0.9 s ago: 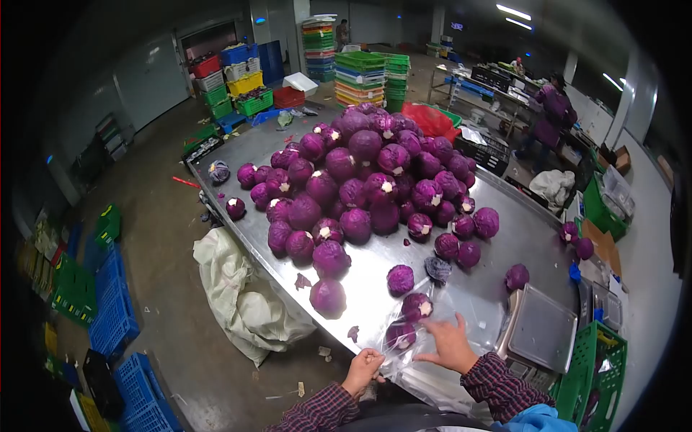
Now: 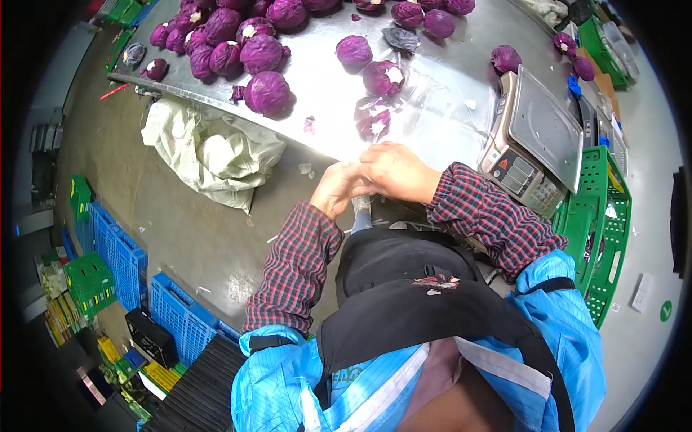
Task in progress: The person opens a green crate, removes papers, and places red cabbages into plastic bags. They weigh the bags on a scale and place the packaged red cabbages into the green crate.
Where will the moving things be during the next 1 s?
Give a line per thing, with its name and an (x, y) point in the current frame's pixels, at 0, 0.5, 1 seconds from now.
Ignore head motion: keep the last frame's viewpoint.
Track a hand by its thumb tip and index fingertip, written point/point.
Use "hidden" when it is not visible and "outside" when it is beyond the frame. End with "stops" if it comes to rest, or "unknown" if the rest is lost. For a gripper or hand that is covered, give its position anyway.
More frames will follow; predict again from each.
left hand: (364, 163)/(371, 162) (369, 168)/(372, 168) (352, 177)/(354, 178)
right hand: (368, 188)/(369, 175) (368, 191)/(367, 178) (543, 257)/(545, 249)

